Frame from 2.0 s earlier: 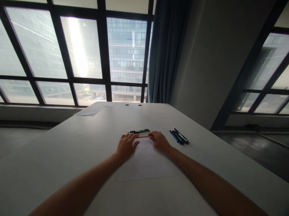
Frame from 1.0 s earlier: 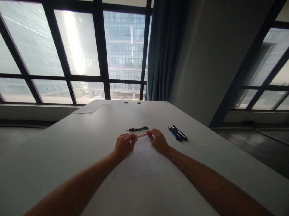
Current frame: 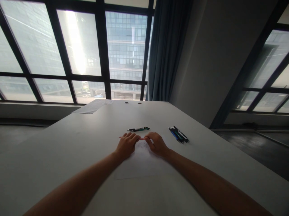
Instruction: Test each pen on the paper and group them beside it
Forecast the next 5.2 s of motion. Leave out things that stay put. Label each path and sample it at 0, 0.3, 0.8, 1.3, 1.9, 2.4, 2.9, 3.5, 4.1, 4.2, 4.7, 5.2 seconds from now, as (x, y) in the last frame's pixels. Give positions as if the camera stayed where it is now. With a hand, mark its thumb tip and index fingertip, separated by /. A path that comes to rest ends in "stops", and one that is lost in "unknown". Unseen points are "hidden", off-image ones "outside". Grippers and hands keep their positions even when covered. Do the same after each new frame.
right hand: (146, 138)/(145, 141) (148, 137)/(143, 129) (148, 134)/(146, 135) (144, 138)/(142, 140) (146, 138)/(146, 142) (145, 137)/(145, 141) (145, 137)/(145, 140) (146, 137)/(145, 139) (145, 136)/(145, 137) (146, 136)/(145, 137) (156, 133)/(152, 134) (155, 134)/(152, 134)

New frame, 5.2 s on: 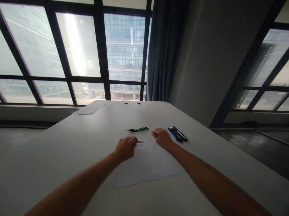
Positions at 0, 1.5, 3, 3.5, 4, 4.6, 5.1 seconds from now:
pink pen: (139, 142) (128, 139) (130, 141) (128, 138) (126, 138) (123, 137) (134, 142)
thin pen refill: hidden (141, 141) (143, 148) (140, 142) (139, 141) (152, 133) (150, 140)
left hand: (135, 143)/(137, 143) (138, 141)/(134, 143) (141, 146)/(138, 144) (139, 144)/(137, 143) (140, 142)/(132, 144) (135, 136)/(132, 139) (133, 144)/(140, 141)
right hand: (154, 134)/(151, 134) (145, 142)/(146, 143) (153, 135)/(152, 137) (154, 136)/(150, 136) (144, 142)/(144, 142) (156, 134)/(156, 135) (155, 135)/(154, 137)

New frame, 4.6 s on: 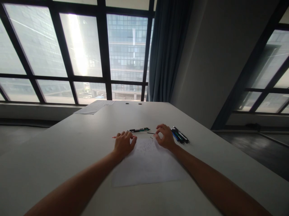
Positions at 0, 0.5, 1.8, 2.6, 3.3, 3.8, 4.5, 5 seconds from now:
pink pen: (124, 137) (135, 142) (130, 138) (131, 137) (134, 136) (133, 138) (135, 139) (136, 139)
thin pen refill: (152, 133) (150, 140) (149, 137) (148, 136) (143, 132) hidden hidden hidden
left hand: (136, 137)/(133, 139) (134, 144)/(140, 141) (134, 136)/(134, 137) (134, 136)/(135, 137) (134, 136)/(138, 135) (136, 138)/(139, 138) (137, 140)/(141, 138) (137, 141)/(143, 137)
right hand: (156, 135)/(157, 135) (155, 136)/(155, 137) (153, 137)/(152, 138) (151, 134)/(149, 130) (147, 137)/(147, 131) (152, 136)/(152, 138) (144, 138)/(144, 141) (144, 139)/(142, 141)

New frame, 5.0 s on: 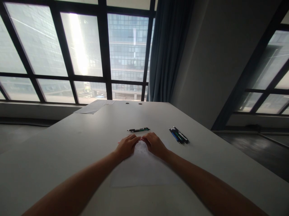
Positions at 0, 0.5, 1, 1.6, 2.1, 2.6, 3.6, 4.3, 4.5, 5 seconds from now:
pink pen: (136, 139) (137, 140) (137, 139) (139, 138) (140, 138) (140, 139) (141, 141) (142, 140) (144, 137) (147, 135)
left hand: (137, 141)/(143, 137) (138, 141)/(142, 138) (138, 140)/(141, 138) (137, 140)/(141, 137) (138, 140)/(141, 137) (138, 141)/(143, 138) (138, 142)/(143, 139) (139, 142)/(141, 139) (138, 140)/(138, 139) (143, 150)/(147, 144)
right hand: (144, 140)/(142, 141) (155, 134)/(152, 130) (149, 135)/(148, 136) (145, 137)/(143, 138) (145, 138)/(143, 138) (143, 139)/(143, 140) (143, 141)/(144, 141) (145, 138)/(145, 140) (147, 136)/(147, 133) (149, 136)/(144, 136)

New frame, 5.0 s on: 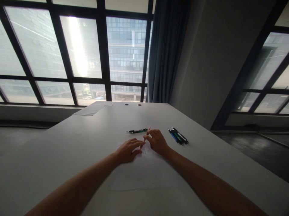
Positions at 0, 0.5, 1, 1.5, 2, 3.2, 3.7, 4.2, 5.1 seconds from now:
pink pen: (147, 136) (146, 136) (146, 137) (155, 137) (155, 139) (145, 139) (143, 143) (180, 125) (182, 135)
scribbled white paper sheet: (144, 164) (144, 164) (144, 164) (144, 164) (144, 159) stops
left hand: (142, 151)/(146, 145) (142, 152)/(146, 148) (142, 151)/(147, 151) (142, 149)/(145, 143) (142, 157)/(143, 143) (143, 153)/(148, 148) (143, 155)/(148, 153) (138, 144)/(139, 145) (138, 146)/(139, 148)
right hand: (148, 137)/(144, 137) (145, 139)/(143, 138) (144, 139)/(143, 137) (149, 131)/(149, 132) (145, 144)/(146, 145) (146, 138)/(143, 132) (142, 139)/(140, 134) (178, 125)/(177, 123) (149, 131)/(147, 127)

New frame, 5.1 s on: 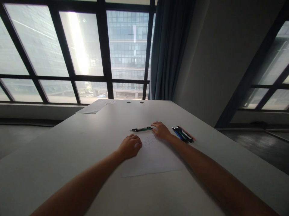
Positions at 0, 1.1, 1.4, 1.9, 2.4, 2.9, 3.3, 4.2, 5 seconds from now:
black and silver pen: (140, 130) (140, 135) (144, 138) (144, 137) (144, 135) (144, 140) (144, 141) (143, 139) (141, 139)
left hand: (141, 145)/(142, 146) (139, 137)/(141, 136) (140, 139)/(142, 135) (139, 137)/(138, 136) (142, 139)/(141, 134) (142, 141)/(142, 139) (141, 141)/(141, 141) (140, 140)/(140, 139) (139, 139)/(139, 139)
right hand: (152, 129)/(150, 125) (153, 131)/(150, 134) (147, 137)/(148, 143) (150, 137)/(151, 136) (149, 134)/(150, 138) (147, 137)/(149, 145) (146, 140)/(146, 142) (147, 138)/(147, 138) (153, 134)/(152, 134)

